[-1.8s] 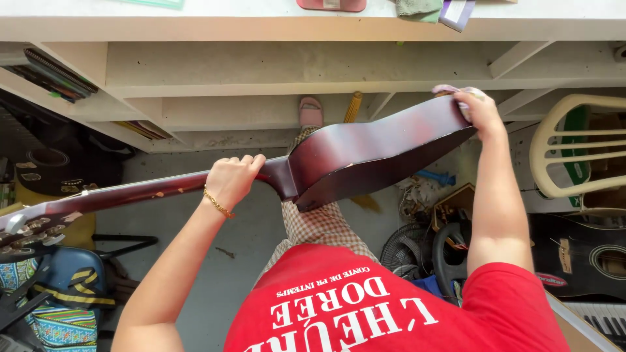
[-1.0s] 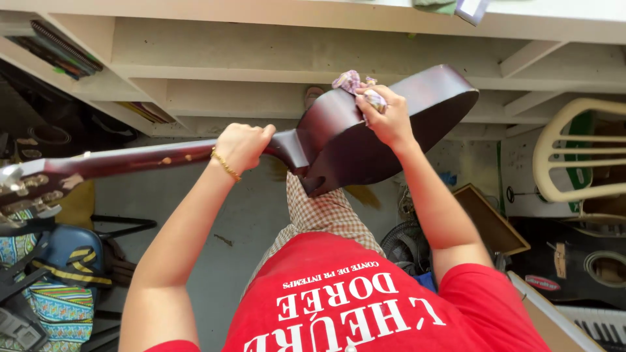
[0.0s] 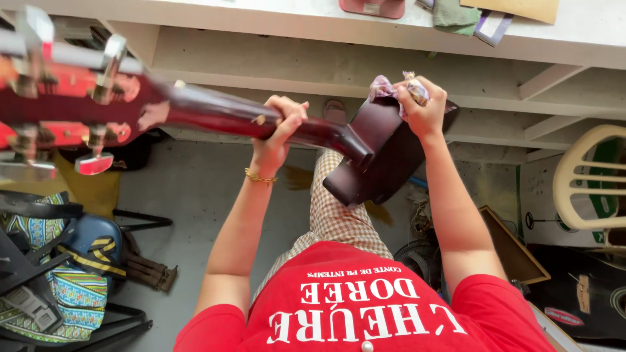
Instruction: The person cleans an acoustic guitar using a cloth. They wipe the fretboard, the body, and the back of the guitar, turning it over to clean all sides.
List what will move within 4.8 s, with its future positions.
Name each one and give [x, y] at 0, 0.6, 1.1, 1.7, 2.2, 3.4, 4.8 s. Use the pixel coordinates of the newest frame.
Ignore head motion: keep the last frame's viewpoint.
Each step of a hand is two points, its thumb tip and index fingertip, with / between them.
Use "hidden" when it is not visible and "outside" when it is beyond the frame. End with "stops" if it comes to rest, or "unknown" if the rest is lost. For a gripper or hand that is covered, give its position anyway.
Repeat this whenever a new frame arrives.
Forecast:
maroon acoustic guitar with orange top: [377, 152] [352, 129] [360, 120] [303, 75] [268, 43] [268, 30] [298, 44]
purple plaid cloth: [396, 91] [395, 170] [382, 149] [355, 96] [339, 67] [302, 78] [339, 128]
left hand: [298, 118]/[288, 118] [323, 88]/[280, 64] [360, 60]/[330, 46] [252, 71]/[230, 55] [235, 49]/[223, 48] [248, 43]/[235, 38] [284, 39]/[265, 24]
right hand: [399, 89]/[397, 89] [397, 168]/[408, 146] [364, 156]/[395, 123] [345, 112]/[355, 74] [327, 73]/[342, 50] [302, 87]/[306, 76] [347, 110]/[345, 107]

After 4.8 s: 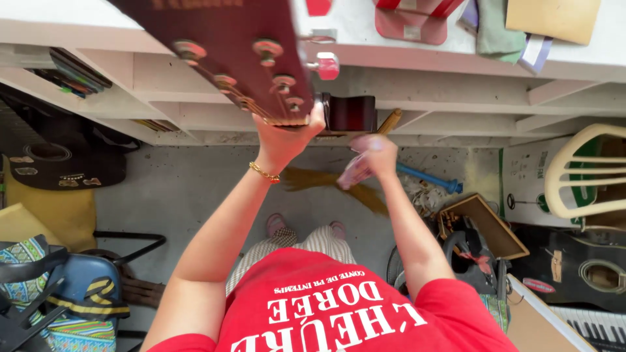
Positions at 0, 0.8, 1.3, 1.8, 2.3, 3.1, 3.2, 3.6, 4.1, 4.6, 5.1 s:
maroon acoustic guitar with orange top: [335, 113] [333, 114] [330, 124] [327, 229] [291, 163] [299, 192] [311, 204] [310, 226] [329, 193] [374, 188] [374, 176]
purple plaid cloth: [357, 164] [361, 147] [353, 145] [350, 230] [371, 153] [356, 160] [341, 191] [413, 191] [442, 130] [448, 136] [478, 137]
left hand: [317, 109]/[293, 91] [316, 121]/[285, 98] [285, 129]/[279, 134] [80, 248]/[70, 252] outside [171, 166]/[140, 156] [203, 167]/[171, 157] [27, 278]/[43, 293] [19, 241]/outside [366, 200]/[363, 137] [368, 190]/[358, 133]
right hand: [365, 145]/[362, 141] [362, 121]/[361, 110] [371, 127]/[365, 131] [377, 219]/[360, 215] [404, 134]/[390, 131] [372, 145]/[362, 148] [353, 175]/[344, 174] [429, 164]/[429, 155] [443, 124]/[446, 130] [473, 123]/[449, 115] [442, 151]/[442, 146]

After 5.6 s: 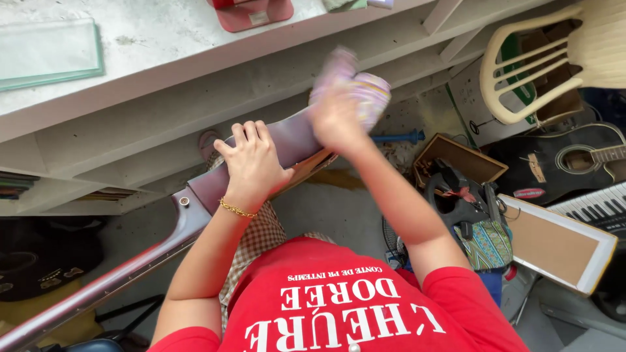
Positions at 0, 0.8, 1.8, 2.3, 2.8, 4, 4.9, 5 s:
maroon acoustic guitar with orange top: [289, 152] [286, 156] [274, 144] [270, 130] [268, 135] [276, 186] [293, 181] [290, 176]
purple plaid cloth: [352, 88] [327, 89] [329, 74] [353, 19] [359, 107] [391, 119] [409, 122] [400, 116]
left hand: [289, 171]/[257, 126] [274, 179]/[244, 126] [258, 148]/[220, 105] [254, 143]/[206, 106] [250, 153]/[205, 106] [203, 182]/[200, 175] [282, 247]/[276, 238] [291, 255]/[290, 241]
right hand: [312, 113]/[322, 100] [347, 77]/[345, 74] [287, 112]/[293, 86] [321, 30]/[335, 1] [364, 59]/[357, 68] [413, 106]/[404, 116] [426, 151]/[410, 131] [416, 146]/[406, 127]

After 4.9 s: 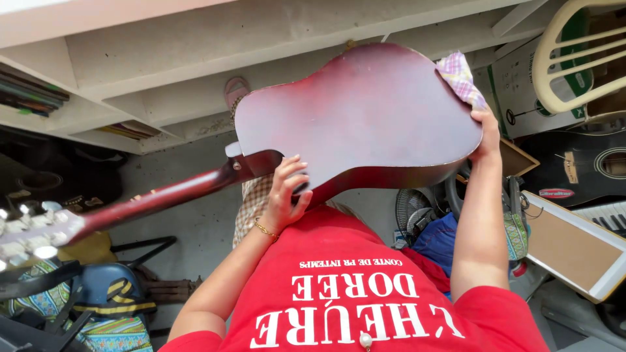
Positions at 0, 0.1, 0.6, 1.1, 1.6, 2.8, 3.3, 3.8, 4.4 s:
maroon acoustic guitar with orange top: [328, 127] [324, 124] [314, 139] [333, 136] [334, 125] [299, 139] [285, 149] [273, 144] [292, 148]
purple plaid cloth: [460, 80] [450, 74] [408, 122] [307, 134] [287, 97] [395, 159] [299, 29] [279, 54] outside
left hand: [310, 191]/[305, 180] [316, 202]/[317, 187] [323, 196]/[328, 183] [268, 184]/[269, 163] [223, 185]/[237, 148] [199, 160]/[215, 127] [189, 161]/[201, 142] [187, 176]/[196, 151] [218, 156]/[221, 145]
right hand: [473, 113]/[458, 92] [462, 108]/[453, 88] [363, 123]/[373, 123] [293, 173]/[288, 155] [271, 146]/[256, 120] [384, 160]/[387, 148] outside [259, 53]/[270, 44] [272, 8]/[271, 4]

